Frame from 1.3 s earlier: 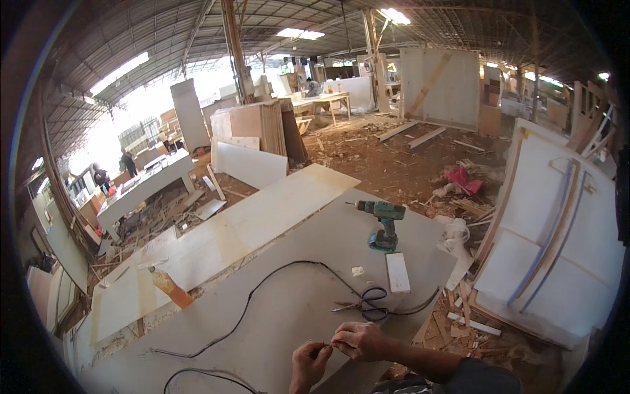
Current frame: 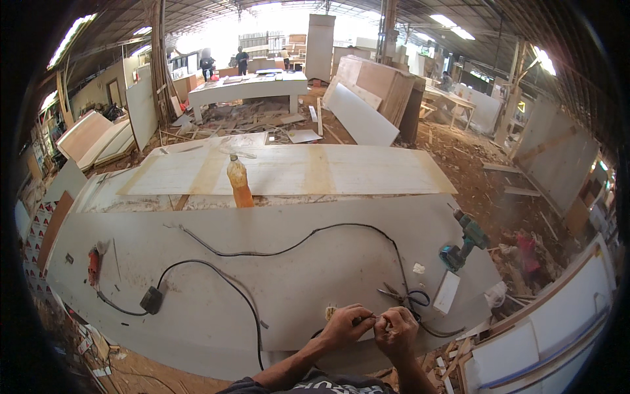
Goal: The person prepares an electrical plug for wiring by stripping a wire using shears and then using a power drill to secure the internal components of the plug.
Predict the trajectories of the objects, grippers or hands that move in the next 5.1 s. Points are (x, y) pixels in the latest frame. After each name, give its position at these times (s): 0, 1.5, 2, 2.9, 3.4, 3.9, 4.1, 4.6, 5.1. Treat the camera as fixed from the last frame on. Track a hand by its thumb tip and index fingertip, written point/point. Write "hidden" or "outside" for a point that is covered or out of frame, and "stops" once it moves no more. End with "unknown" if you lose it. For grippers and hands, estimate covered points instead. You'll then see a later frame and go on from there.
black power cable: (362, 320) (363, 311) (335, 359) stops
left hand: (374, 321)/(371, 318) (366, 316)/(365, 318) (367, 307)/(365, 317) (366, 308)/(365, 316) (361, 306)/(361, 316) (365, 310)/(366, 316) (364, 310)/(364, 317) (359, 308)/(359, 317) (362, 312)/(363, 317)
right hand: (382, 318)/(385, 317) (374, 310)/(371, 313) (387, 311)/(391, 306) (378, 311)/(385, 315) (375, 318)/(383, 307) (373, 311)/(382, 313) (373, 310)/(382, 312) (374, 316)/(379, 310) (373, 313)/(381, 318)

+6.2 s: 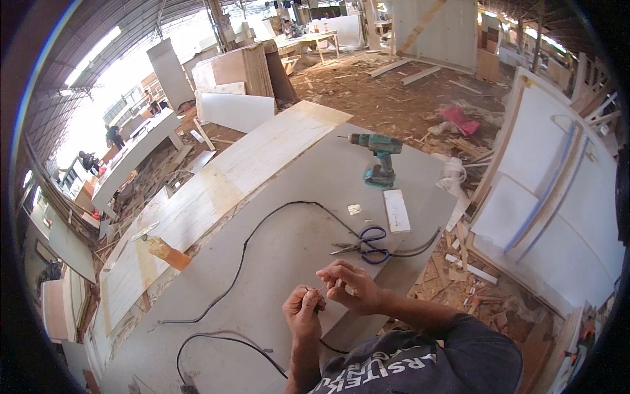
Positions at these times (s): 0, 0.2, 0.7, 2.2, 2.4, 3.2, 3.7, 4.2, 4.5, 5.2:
black power cable: (331, 349) (331, 349) (336, 346) (365, 339) (361, 338) (332, 335) (335, 334) stops
left hand: (311, 292)/(317, 300) (315, 292)/(319, 300) (338, 288)/(341, 294) (336, 266)/(335, 273) (329, 266)/(328, 271) (312, 290)/(318, 297) (325, 303)/(329, 312) (329, 304)/(334, 308) (331, 305)/(334, 307) (336, 315)/(339, 316)
right hand: (326, 290)/(325, 281) (326, 293)/(328, 286) (348, 288)/(351, 286) (544, 219)/(557, 212) unknown

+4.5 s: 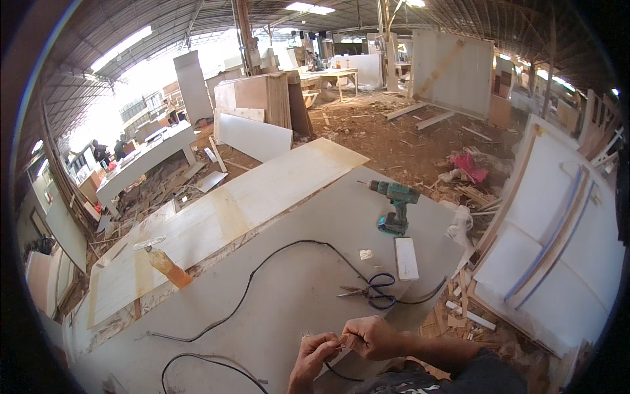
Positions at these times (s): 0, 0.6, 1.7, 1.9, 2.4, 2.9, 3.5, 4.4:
black power cable: (338, 374) (342, 376) (342, 367) (344, 362) (344, 368) (341, 367) (332, 375) (355, 360)
left hand: (338, 346)/(339, 348) (341, 356)/(343, 357) (330, 329)/(336, 332) (325, 325)/(326, 335) (344, 323)/(344, 322) (335, 331)/(334, 339) (310, 327)/(317, 328) (300, 319)/(306, 316)
right hand: (343, 341)/(347, 339) (345, 355)/(339, 350) (344, 324)/(333, 314) (340, 329)/(339, 324) (353, 325)/(352, 323) (343, 334)/(337, 327) (318, 320)/(318, 323) (323, 325)/(320, 319)

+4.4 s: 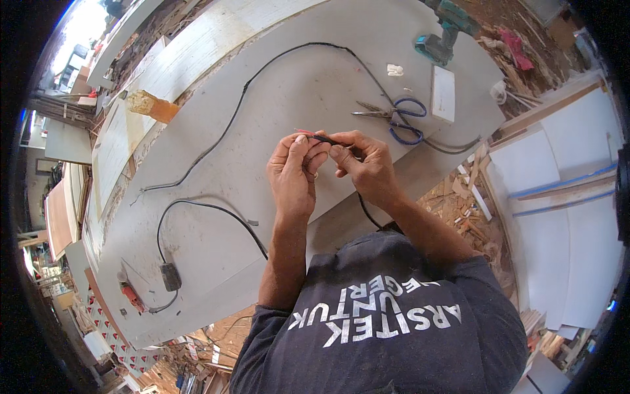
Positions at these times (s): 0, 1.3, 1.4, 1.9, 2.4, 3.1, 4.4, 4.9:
black power cable: (364, 209) (344, 172) (344, 171) (351, 170) (346, 175) (362, 180) (347, 173) (349, 174)
white electrical plug body: hidden (320, 152) (321, 152) (328, 159) (334, 158) (343, 158) (334, 144) (333, 145)
left hand: (299, 139)/(309, 135) (303, 150)/(309, 144) (303, 150)/(309, 145) (315, 156)/(318, 149) (319, 155)/(326, 147) (340, 156)/(338, 148) (317, 140)/(323, 137) (306, 139)/(322, 127)
right hand: (330, 151)/(327, 141) (351, 180)/(350, 178) (351, 178)/(350, 176) (359, 176)/(351, 165) (351, 181)/(342, 164) (350, 178)/(348, 170) (354, 179)/(348, 174) (349, 178)/(347, 166)

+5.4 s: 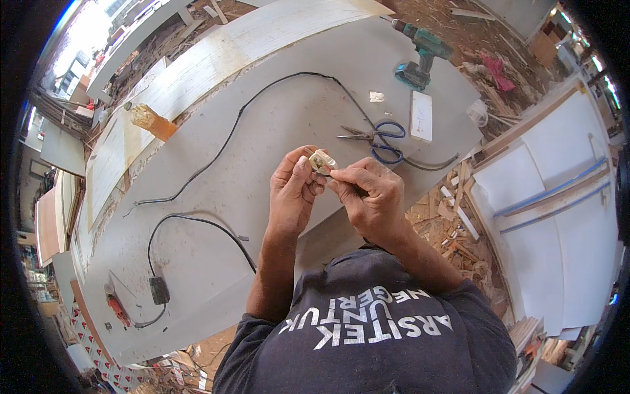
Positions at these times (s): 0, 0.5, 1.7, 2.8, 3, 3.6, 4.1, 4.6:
black power cable: (331, 177) (330, 176) (347, 186) (323, 211) (323, 210) (325, 208) (330, 210) (331, 203)
white electrical plug body: (322, 162) (324, 164) (323, 166) (289, 174) (291, 175) (294, 169) (300, 165) (303, 161)
teal cordless drill: (425, 52) (425, 52) hidden (426, 48) (422, 45) (434, 61) (372, 154) (372, 154)
left hand: (302, 157)/(314, 148) (305, 161)/(317, 152) (325, 172)/(315, 148) (292, 173)/(281, 162) (294, 174)/(283, 165) (297, 170)/(286, 160) (304, 166)/(295, 155) (307, 164)/(299, 152)
right hand: (336, 183)/(337, 174) (336, 181)/(336, 175) (339, 186)/(343, 180) (416, 64)/(421, 58) (409, 57)/(412, 55) (419, 100)/(419, 95) (376, 183)/(374, 166) (372, 175)/(374, 165)

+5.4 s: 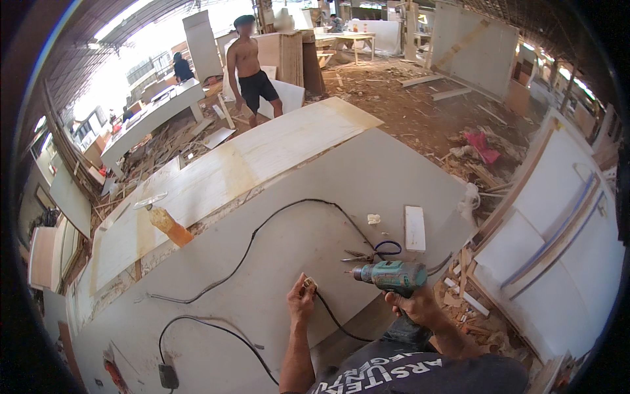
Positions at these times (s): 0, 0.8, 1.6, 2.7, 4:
teal cordless drill: (397, 283) (383, 283) (374, 275) (347, 271) (346, 271)
right hand: (386, 295)/(390, 288) (373, 298)/(373, 290) (364, 291)/(365, 276) (341, 292)/(339, 277) (341, 290)/(340, 276)

